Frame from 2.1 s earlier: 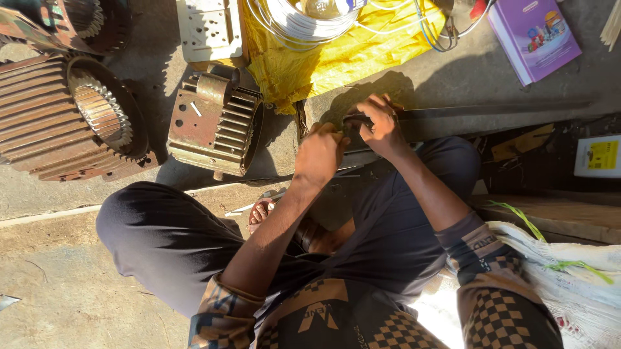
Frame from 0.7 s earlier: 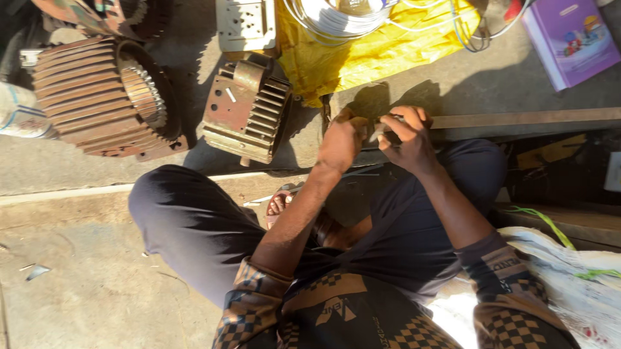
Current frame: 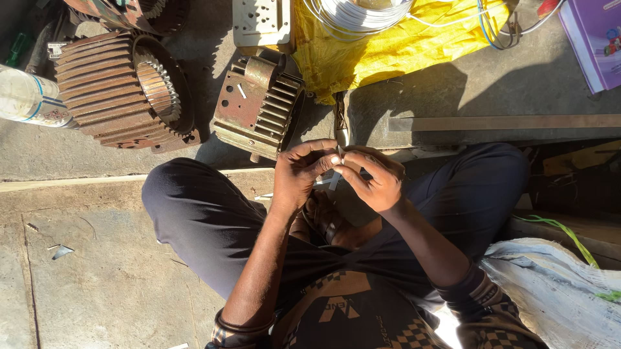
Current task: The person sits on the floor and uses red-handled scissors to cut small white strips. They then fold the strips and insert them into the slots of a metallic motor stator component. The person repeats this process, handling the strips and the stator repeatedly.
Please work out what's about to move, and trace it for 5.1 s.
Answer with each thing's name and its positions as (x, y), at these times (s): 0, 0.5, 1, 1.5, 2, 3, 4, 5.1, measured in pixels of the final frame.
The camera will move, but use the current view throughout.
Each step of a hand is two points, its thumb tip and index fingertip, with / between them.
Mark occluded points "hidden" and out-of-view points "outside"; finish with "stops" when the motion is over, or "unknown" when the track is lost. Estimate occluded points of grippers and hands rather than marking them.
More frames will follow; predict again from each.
left hand: (334, 160)/(334, 144) (338, 173)/(342, 163) (290, 167)/(285, 154) (252, 147)/(223, 131) (254, 150)/(225, 133) (197, 84)/(201, 81) (236, 110)/(241, 108) (240, 120)/(243, 119)
right hand: (339, 166)/(346, 152) (337, 180)/(343, 165) (315, 136)/(313, 125) (321, 138)/(311, 122) (317, 137)/(309, 127) (309, 137)/(316, 134) (323, 123)/(317, 111) (311, 115)/(314, 123)

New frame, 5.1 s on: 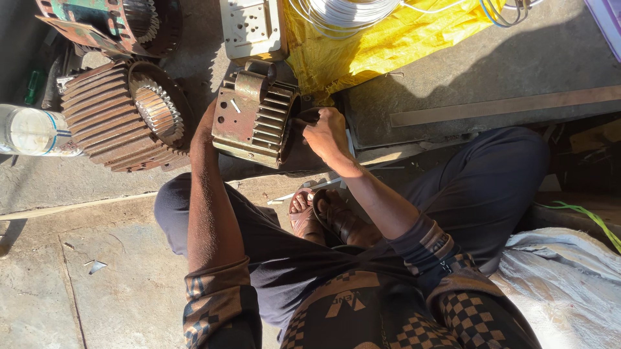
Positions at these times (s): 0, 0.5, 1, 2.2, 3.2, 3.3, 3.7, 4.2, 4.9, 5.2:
small white insulation strip: hidden hidden hidden (343, 188) (344, 193) (347, 200) (348, 202) (350, 207) (360, 215) (356, 218)
left hand: (238, 130)/(242, 128) (245, 126)/(247, 123) (201, 132)/(189, 121) (335, 186)/(335, 175) (337, 196)/(341, 185) (339, 194)/(343, 183) (337, 190)/(341, 181) (341, 206)/(343, 194) (345, 225)/(349, 218) (347, 227)/(350, 218)
right hand: (305, 119)/(308, 127) (305, 129)/(308, 129) (348, 184)/(346, 161) (349, 188)/(351, 170) (345, 191)/(344, 183) (347, 189)/(346, 182) (345, 190)/(345, 181) (353, 198)/(355, 191) (358, 217)/(361, 207) (359, 219)/(362, 208)

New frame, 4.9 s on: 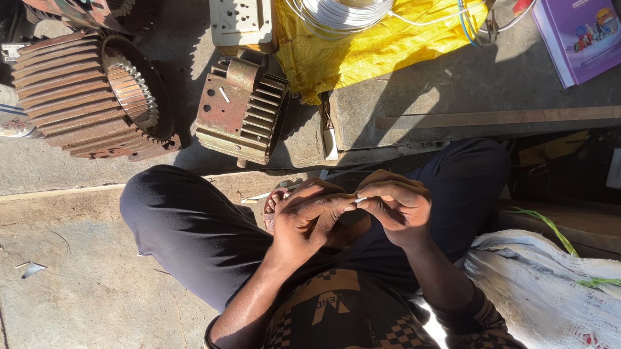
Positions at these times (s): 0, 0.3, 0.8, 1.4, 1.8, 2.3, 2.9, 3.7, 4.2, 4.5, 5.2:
small white insulation strip: (360, 200) (358, 202) (356, 209) (354, 196) (340, 192) (373, 189) (351, 197) (353, 208) (355, 204) (353, 203) (350, 202)
left hand: (345, 210)/(351, 202) (349, 210)/(353, 202) (353, 211)/(353, 203) (353, 208)/(349, 200) (331, 191)/(331, 184) (345, 209)/(338, 181) (335, 209)/(346, 195) (343, 198)/(346, 187) (346, 203)/(348, 198) (350, 212)/(350, 203) (344, 213)/(345, 203)
right hand: (357, 203)/(361, 192) (359, 204)/(362, 193) (361, 213)/(362, 201) (354, 202)/(359, 194) (348, 206)/(344, 189) (383, 187)/(381, 176) (351, 201)/(357, 192) (351, 198)/(355, 188) (356, 203)/(358, 190) (358, 208)/(362, 193) (357, 209)/(357, 195)

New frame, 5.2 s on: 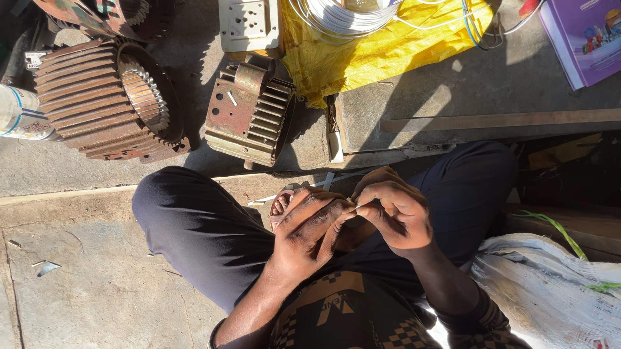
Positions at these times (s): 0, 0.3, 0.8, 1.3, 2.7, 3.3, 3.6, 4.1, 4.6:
long steel ruler: (505, 120) (505, 120) (505, 120) (514, 121) (496, 120) (515, 118) (516, 126) (494, 122) (536, 103)
small white insulation strip: (353, 206) (354, 206) (349, 205) hidden (354, 125) hidden hidden hidden (406, 92)
left hand: (347, 217)/(348, 207) (350, 214)/(352, 207) (345, 212)/(346, 204) (371, 149)/(378, 135) (386, 166)/(371, 133) (373, 131)/(369, 124) (368, 116)/(361, 108) (363, 104)/(358, 102) (367, 118)/(370, 105)
right hand: (360, 212)/(360, 198) (355, 210)/(358, 202) (352, 210)/(352, 205) (385, 157)/(403, 114) (385, 126)/(393, 117) (389, 120)/(392, 115) (383, 129)/(388, 121) (388, 142)/(378, 127) (415, 98)/(412, 93)

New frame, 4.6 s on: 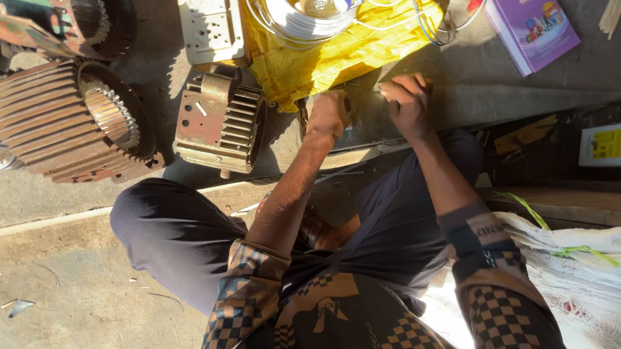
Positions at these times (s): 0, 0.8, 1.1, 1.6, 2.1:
long steel ruler: (500, 90) (513, 84) (515, 81) (515, 80) (499, 95)
small white insulation strip: (378, 88) (386, 73) (388, 71) (387, 71) (372, 109)
left hand: (344, 116)/(345, 104) (351, 128)/(355, 118) (343, 130)/(357, 119) (343, 156)/(344, 124) (375, 155)/(353, 129)
right hand: (388, 94)/(384, 88) (389, 79)/(389, 70) (388, 80)/(389, 69) (389, 78)/(390, 69) (368, 112)/(371, 107)

